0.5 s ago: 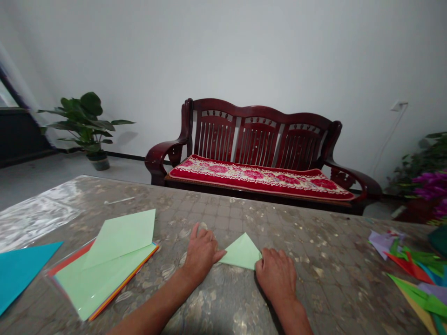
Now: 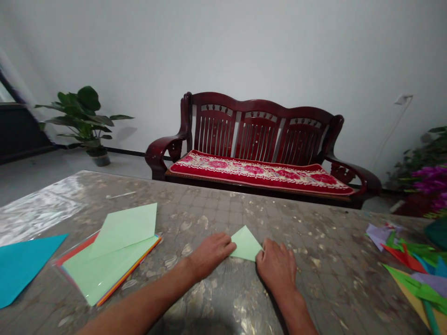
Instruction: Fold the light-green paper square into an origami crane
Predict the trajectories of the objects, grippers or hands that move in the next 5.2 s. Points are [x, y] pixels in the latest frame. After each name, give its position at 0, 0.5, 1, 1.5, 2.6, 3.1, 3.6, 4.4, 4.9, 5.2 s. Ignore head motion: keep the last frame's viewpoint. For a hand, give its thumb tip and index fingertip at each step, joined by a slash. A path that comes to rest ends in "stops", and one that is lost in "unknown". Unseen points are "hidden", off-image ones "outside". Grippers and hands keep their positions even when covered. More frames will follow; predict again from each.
left hand: [229, 251]/[230, 253] [240, 290]/[243, 256] [220, 281]/[222, 253] [223, 255]/[225, 241] [222, 239]/[223, 225] [238, 265]/[242, 242] [239, 271]/[241, 247] [222, 247]/[223, 227] [222, 242]/[226, 229] [223, 243]/[230, 231]
right hand: [266, 251]/[265, 251] [262, 249]/[261, 236] [265, 253]/[269, 237] [263, 251]/[264, 247] [261, 244]/[264, 232] [261, 248]/[262, 234] [262, 246]/[264, 232] [265, 244]/[264, 239] [266, 244]/[266, 242] [266, 245]/[266, 242]

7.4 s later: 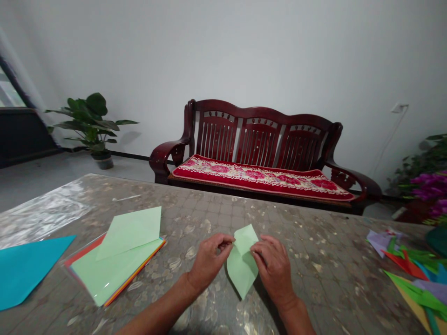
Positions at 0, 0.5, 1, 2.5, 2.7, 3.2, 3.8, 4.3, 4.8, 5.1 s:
light-green origami paper square: [243, 259] [243, 265] [243, 265] [242, 263] [242, 261] [245, 258] [252, 256] [251, 254] [248, 246] [239, 236]
left hand: [231, 245]/[234, 244] [236, 251]/[237, 244] [239, 256]/[244, 248] [242, 253]/[242, 256] [237, 245]/[239, 247] [244, 254]/[249, 247] [247, 280]/[254, 262] [249, 268]/[250, 272] [244, 254]/[241, 263] [234, 243]/[233, 249]
right hand: [256, 252]/[252, 253] [247, 251]/[244, 252] [248, 251]/[246, 255] [249, 250]/[246, 248] [250, 250]/[248, 253] [256, 247]/[254, 250] [262, 243]/[260, 245] [260, 242]/[258, 245] [266, 237]/[262, 236] [254, 244]/[249, 242]

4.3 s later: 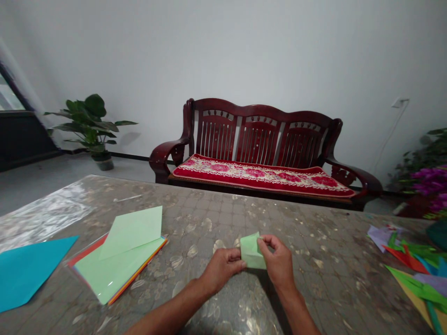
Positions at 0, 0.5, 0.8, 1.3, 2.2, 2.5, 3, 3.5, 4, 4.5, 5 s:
light-green origami paper square: [252, 251] [249, 243] [240, 233] [239, 231] [240, 233] [243, 235] [242, 234] [240, 235] [239, 237] [238, 238] [235, 244]
left hand: [250, 265]/[252, 268] [245, 251]/[242, 260] [235, 240]/[234, 246] [240, 243]/[236, 250] [236, 234]/[236, 245] [238, 236]/[237, 248] [235, 236]/[236, 245] [228, 234]/[223, 221] [233, 235]/[231, 236] [240, 235]/[236, 247] [237, 236]/[233, 246]
right hand: [260, 239]/[259, 242] [266, 234]/[262, 233] [255, 241]/[250, 239] [241, 246]/[241, 248] [244, 242]/[246, 256] [251, 237]/[249, 245] [245, 241]/[242, 249] [249, 243]/[252, 233] [248, 245]/[250, 236] [244, 249]/[241, 244] [245, 251]/[242, 244]

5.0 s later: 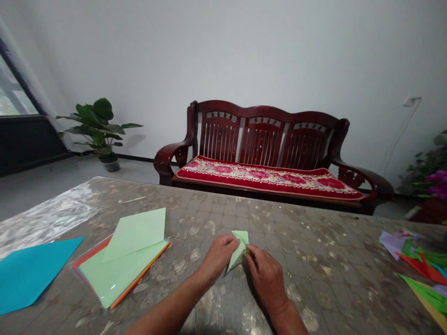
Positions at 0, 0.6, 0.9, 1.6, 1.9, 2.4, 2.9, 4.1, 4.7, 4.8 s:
left hand: [241, 241]/[237, 251] [242, 242]/[237, 251] [243, 244]/[240, 250] [245, 247]/[242, 254] [246, 246]/[242, 254] [244, 248]/[242, 250] [248, 251]/[237, 261] [243, 238]/[244, 246] [242, 234]/[239, 249] [247, 240]/[241, 252]
right hand: [249, 256]/[246, 249] [250, 257]/[245, 251] [250, 257]/[247, 251] [252, 256]/[247, 253] [251, 256]/[247, 254] [252, 256]/[247, 254] [251, 260]/[244, 254] [252, 261]/[248, 259] [250, 260]/[247, 264] [249, 260]/[247, 264]

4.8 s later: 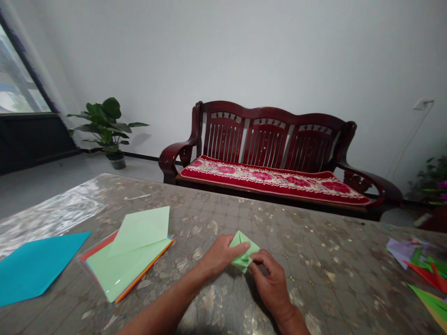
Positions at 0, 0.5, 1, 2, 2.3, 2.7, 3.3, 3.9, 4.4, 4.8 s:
light-green origami paper square: [244, 252] [243, 251] [251, 242] [249, 241] [244, 246] [242, 253] [243, 253] [247, 251] stops
left hand: [251, 242]/[244, 254] [245, 237]/[244, 253] [255, 268]/[252, 248] [248, 255]/[246, 259] [237, 232]/[233, 221] [246, 240]/[243, 248] [247, 238]/[243, 250] [247, 244]/[245, 252] [243, 242]/[243, 251] [243, 243]/[245, 247]
right hand: [252, 262]/[249, 266] [250, 263]/[247, 265] [257, 256]/[252, 255] [257, 256]/[251, 258] [256, 257]/[251, 260] [252, 258]/[250, 266] [251, 255]/[252, 261] [254, 255]/[254, 261] [256, 252]/[262, 245] [255, 251]/[254, 251]

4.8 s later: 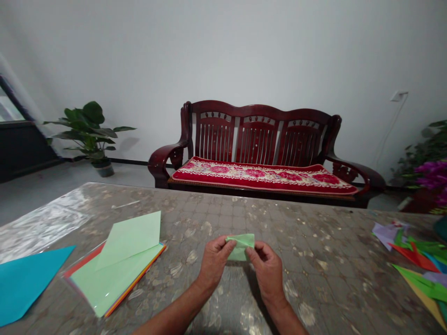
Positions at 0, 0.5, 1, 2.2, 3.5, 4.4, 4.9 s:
left hand: [236, 241]/[239, 245] [236, 243]/[233, 231] [238, 245]/[237, 243] [237, 245]/[238, 248] [235, 239]/[229, 235] stops

